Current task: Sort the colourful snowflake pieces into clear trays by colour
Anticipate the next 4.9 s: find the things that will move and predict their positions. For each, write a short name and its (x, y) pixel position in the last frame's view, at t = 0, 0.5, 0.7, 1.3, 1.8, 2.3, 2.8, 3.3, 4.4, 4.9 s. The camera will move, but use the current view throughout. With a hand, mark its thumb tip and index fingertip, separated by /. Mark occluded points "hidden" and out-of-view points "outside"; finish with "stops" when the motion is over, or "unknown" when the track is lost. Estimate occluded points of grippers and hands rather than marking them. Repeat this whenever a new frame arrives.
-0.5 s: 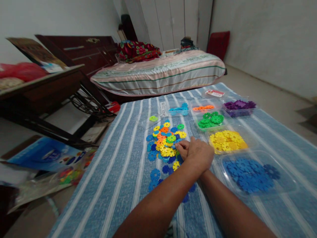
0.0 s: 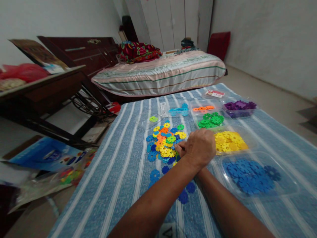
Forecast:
blue snowflake piece: (153, 185) (153, 185) (153, 185) (153, 185) (153, 185) (153, 185) (154, 192) (152, 194) hidden hidden
left hand: (215, 138)/(216, 142) (186, 147)/(189, 149) (157, 157)/(158, 159) (157, 180)/(155, 172) (154, 167)/(152, 170) (205, 170)/(207, 167) (157, 193)/(157, 189) (158, 183)/(151, 190) (168, 202)/(170, 197) (164, 197)/(171, 203)

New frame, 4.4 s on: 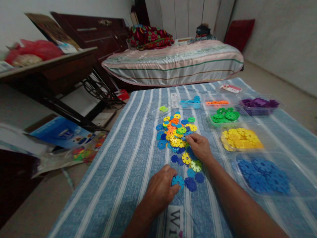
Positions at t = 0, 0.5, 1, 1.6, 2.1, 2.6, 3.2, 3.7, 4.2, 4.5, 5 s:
large light blue snowflake piece: (178, 182) (182, 180) (174, 164) hidden hidden hidden hidden hidden hidden hidden hidden
small light blue snowflake piece: (191, 173) (191, 173) (191, 173) (191, 173) (191, 173) (191, 173) (189, 171) (183, 92) hidden hidden hidden
left hand: (175, 186)/(178, 182) (174, 181)/(180, 187) (173, 165)/(170, 166) (177, 98)/(173, 96) (172, 128)/(171, 130) (183, 171)/(181, 175) (188, 175)/(184, 176) (182, 96)/(179, 98) (189, 142)/(186, 145) (194, 157)/(191, 152) (188, 155)/(183, 158)
right hand: (187, 137)/(187, 144) (187, 137)/(187, 143) (186, 137)/(186, 143) (185, 136)/(184, 143) (185, 136)/(185, 143) (186, 137)/(186, 143) (187, 135)/(187, 143) (186, 135)/(185, 143) (189, 132)/(189, 142) (191, 129)/(188, 139) (192, 128)/(188, 138)

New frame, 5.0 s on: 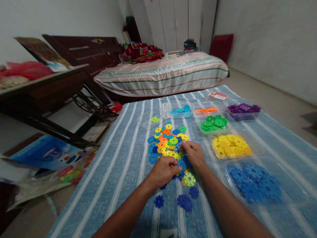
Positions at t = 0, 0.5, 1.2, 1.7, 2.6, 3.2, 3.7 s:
small light blue snowflake piece: (179, 170) (173, 103) hidden hidden hidden hidden hidden
blue snowflake piece: hidden hidden hidden (185, 161) (182, 163) (218, 169) hidden
left hand: (181, 169)/(176, 173) (173, 111)/(170, 112) (184, 164)/(183, 163) (183, 166)/(184, 163) (179, 170)/(182, 169) (212, 173)/(214, 162) (193, 177)/(191, 174)
right hand: (182, 140)/(180, 150) (181, 141)/(180, 152) (191, 135)/(183, 146) (194, 134)/(184, 145) (192, 134)/(184, 144) (192, 136)/(184, 146) (190, 134)/(183, 145)

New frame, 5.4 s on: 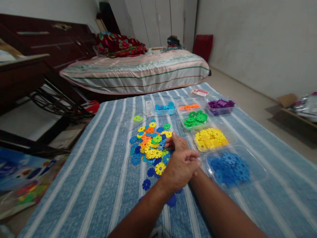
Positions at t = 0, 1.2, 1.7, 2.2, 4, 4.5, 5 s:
blue snowflake piece: hidden (167, 158) (164, 160) (209, 161) hidden hidden hidden
left hand: (201, 164)/(203, 159) (167, 162)/(165, 160) (163, 160)/(159, 165) (185, 151)/(184, 153) unknown

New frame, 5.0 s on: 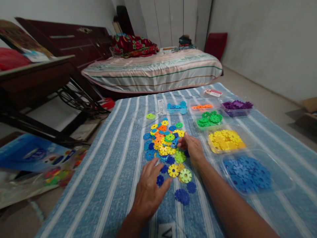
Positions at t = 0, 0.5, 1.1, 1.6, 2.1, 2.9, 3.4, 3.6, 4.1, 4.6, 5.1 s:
left hand: (167, 177)/(164, 166) (183, 193)/(175, 168) (186, 179)/(181, 162) (185, 176)/(178, 161) (185, 177)/(181, 161) (184, 179)/(181, 164) (184, 179)/(183, 164) stops

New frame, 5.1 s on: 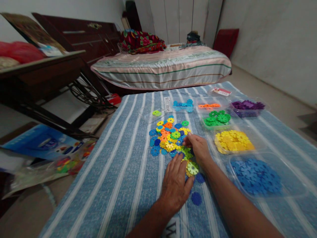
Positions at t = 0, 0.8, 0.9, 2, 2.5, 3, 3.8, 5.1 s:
left hand: (189, 176)/(188, 162) (190, 176)/(189, 164) (190, 177)/(190, 164) (182, 168)/(180, 161) (179, 158)/(177, 162) (194, 148)/(196, 150) (195, 171)/(191, 167) (190, 171)/(193, 170)

